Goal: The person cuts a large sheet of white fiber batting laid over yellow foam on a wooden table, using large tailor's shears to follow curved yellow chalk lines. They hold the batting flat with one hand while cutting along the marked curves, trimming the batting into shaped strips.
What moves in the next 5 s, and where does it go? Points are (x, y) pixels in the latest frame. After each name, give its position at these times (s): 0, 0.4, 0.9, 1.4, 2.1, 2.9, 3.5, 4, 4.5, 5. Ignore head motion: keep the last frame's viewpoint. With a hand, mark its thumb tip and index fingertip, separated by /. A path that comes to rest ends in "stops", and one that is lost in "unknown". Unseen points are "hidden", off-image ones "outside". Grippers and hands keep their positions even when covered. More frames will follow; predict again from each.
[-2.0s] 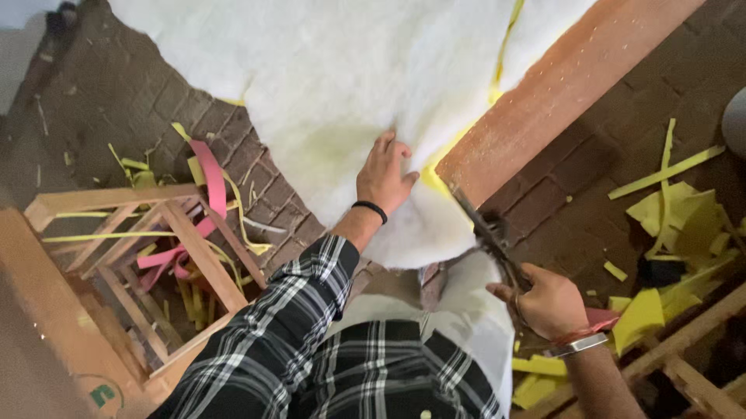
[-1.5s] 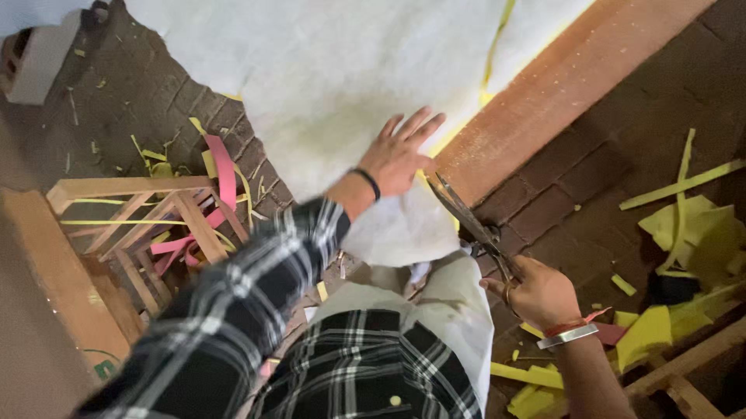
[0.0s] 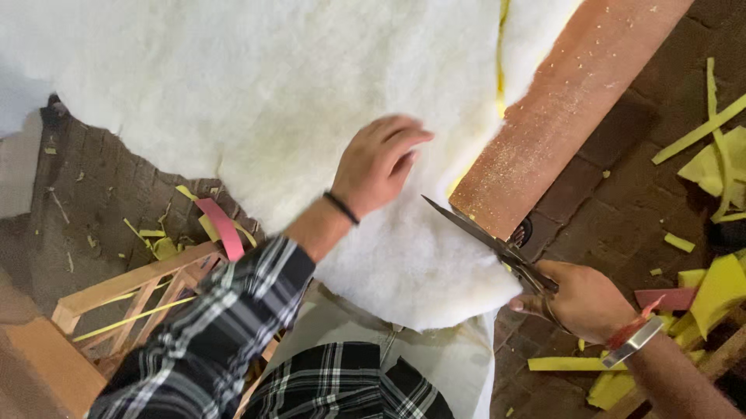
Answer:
large metal tailor's shears: (504, 249) (505, 247) (503, 249) (507, 248) (494, 248) (499, 252) (491, 134) (514, 113) (533, 151) (510, 292)
left hand: (413, 159)/(428, 139) (402, 204)/(397, 183) (407, 205)/(403, 188) (411, 204)/(407, 189) (412, 204)/(406, 193) (411, 204)/(407, 192) (418, 229)/(437, 205) (424, 224)/(436, 206) (422, 193)/(420, 188) (457, 183)/(518, 148)
right hand: (507, 303)/(536, 291) (511, 297)/(533, 279) (505, 295)/(537, 300) (513, 295)/(550, 298) (490, 295)/(517, 285) (506, 300)/(539, 306) (441, 187)/(497, 159) (478, 168)/(497, 160) (486, 211)/(521, 222) (499, 337)/(529, 341)

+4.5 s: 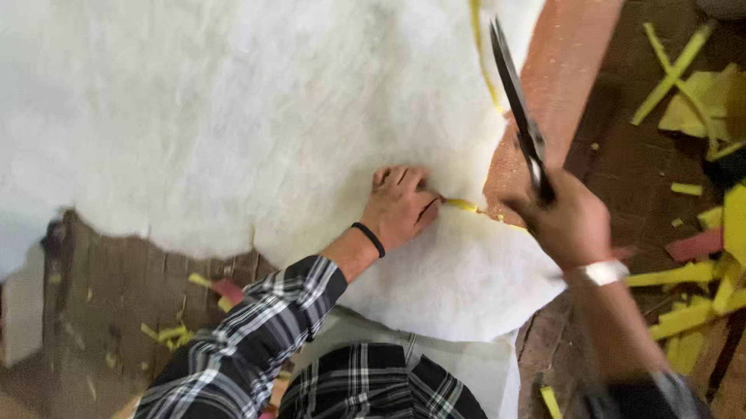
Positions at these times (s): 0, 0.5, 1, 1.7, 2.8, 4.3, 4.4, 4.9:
large metal tailor's shears: (528, 137) (551, 276) (550, 272) (536, 267) (500, 244) (484, 242) (488, 245) (487, 249)
left hand: (437, 206)/(433, 203) (465, 189)/(511, 140) (461, 185)/(506, 137) (467, 192)/(509, 132) (461, 190)/(500, 131) (408, 119)/(394, 71) stops
right hand: (504, 204)/(540, 205) (559, 325)/(589, 319) (562, 325)/(586, 314) (545, 318)/(568, 303) (504, 288)/(547, 294) (483, 287)/(521, 301) (486, 288)/(523, 302) (483, 290)/(516, 309)

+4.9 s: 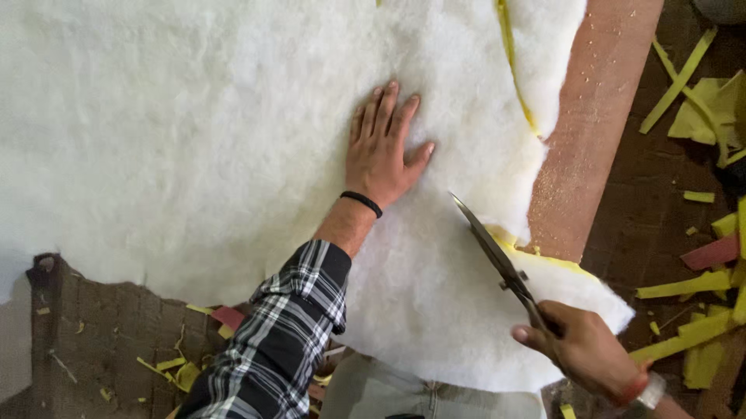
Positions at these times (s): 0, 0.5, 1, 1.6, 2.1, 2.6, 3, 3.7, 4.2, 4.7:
large metal tailor's shears: (514, 280) (520, 296) (490, 266) (491, 269) (471, 246) (464, 236) (506, 271) (461, 211) (448, 200) (439, 177)
left hand: (428, 144)/(412, 93) (430, 146)/(414, 95) (424, 140)/(414, 96) (418, 140)/(411, 95) (412, 137)/(407, 91) (408, 136)/(403, 88) (412, 161)/(399, 98) (410, 159)/(388, 99) (396, 152)/(387, 103) (391, 153)/(384, 110)
right hand: (513, 328)/(551, 348) (518, 345)/(552, 363) (481, 312)/(517, 331) (480, 314)/(514, 339) (462, 290)/(483, 313) (454, 282)/(476, 306) (499, 314)/(511, 333) (459, 256)/(481, 273) (439, 248)/(463, 266) (430, 221)/(445, 240)

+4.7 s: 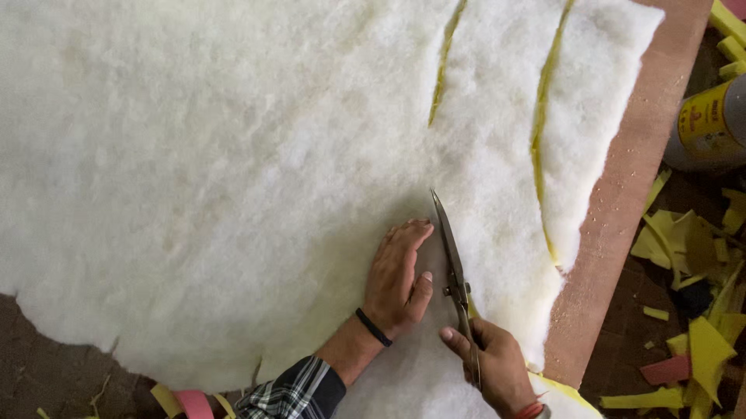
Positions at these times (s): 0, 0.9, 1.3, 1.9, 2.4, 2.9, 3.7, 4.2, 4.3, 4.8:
large metal tailor's shears: (457, 287) (434, 227) (433, 219) (430, 204) (632, 273) (627, 269) (592, 281) (578, 278) stops
left hand: (428, 270)/(425, 227) (400, 272)/(404, 228) (401, 269)/(410, 236) (402, 174)/(401, 140) (423, 168)/(426, 135) (418, 200)/(420, 171) (415, 223)/(421, 198) (446, 365)/(463, 336) (447, 363)/(467, 336) (480, 303)/(503, 259)
right hand: (444, 329)/(454, 348) (421, 259)/(422, 284) (418, 252)/(415, 276) (414, 234)/(416, 262) (595, 282)/(588, 302) (531, 287)/(565, 270) (541, 319)/(561, 315) (485, 376)/(501, 369) (483, 368)/(510, 364) (500, 349)/(525, 338)

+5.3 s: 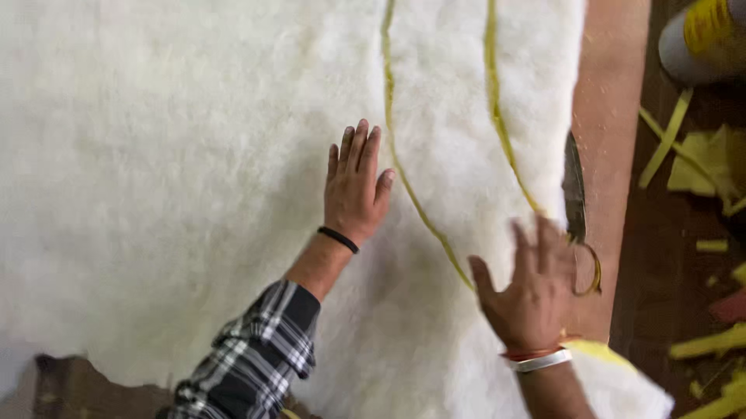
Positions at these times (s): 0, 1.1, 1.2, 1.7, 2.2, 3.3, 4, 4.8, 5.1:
large metal tailor's shears: (576, 221) (576, 221) (576, 221) (576, 221) (563, 204) (609, 299) outside (328, 395) (333, 396)
left hand: (392, 172)/(380, 128) (397, 82)/(371, 34) (405, 64)/(378, 13) (401, 108)/(387, 69) (355, 362)/(345, 331) (309, 400)/(299, 373) (324, 328)/(323, 323) (327, 335)/(325, 328) (327, 333)/(325, 325)
right hand: (474, 261)/(511, 224) (425, 170)/(430, 132) (427, 173)/(430, 135) (423, 180)/(425, 141) (549, 209)/(551, 206) (562, 286)/(563, 303) outside (322, 416)/outside (326, 418)/outside

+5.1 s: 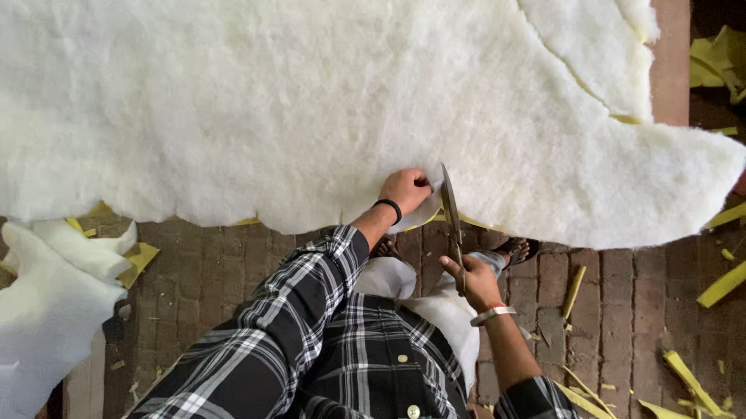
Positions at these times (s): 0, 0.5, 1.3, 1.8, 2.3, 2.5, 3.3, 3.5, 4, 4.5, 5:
large metal tailor's shears: (453, 226) (453, 229) (473, 237) (473, 238) (473, 235) (475, 246) (472, 243) (468, 244) (466, 249) (472, 257) (454, 225)
left hand: (435, 187)/(429, 185) (432, 186)/(428, 185) (443, 185)/(433, 167) (424, 174)/(421, 164) (414, 183)/(432, 181) (412, 186)/(423, 186) (405, 187)/(414, 187) (404, 189)/(412, 188) (412, 216)/(410, 194) (415, 218)/(421, 203) (422, 217)/(430, 198)
right hand: (441, 259)/(452, 277) (441, 263)/(455, 282) (468, 269)/(476, 289) (469, 268)/(477, 288) (470, 264)/(476, 284) (470, 278)/(480, 296) (472, 280)/(484, 299) (468, 281)/(482, 299) (467, 288)/(481, 304) (472, 300)/(485, 314) (446, 260)/(461, 270)

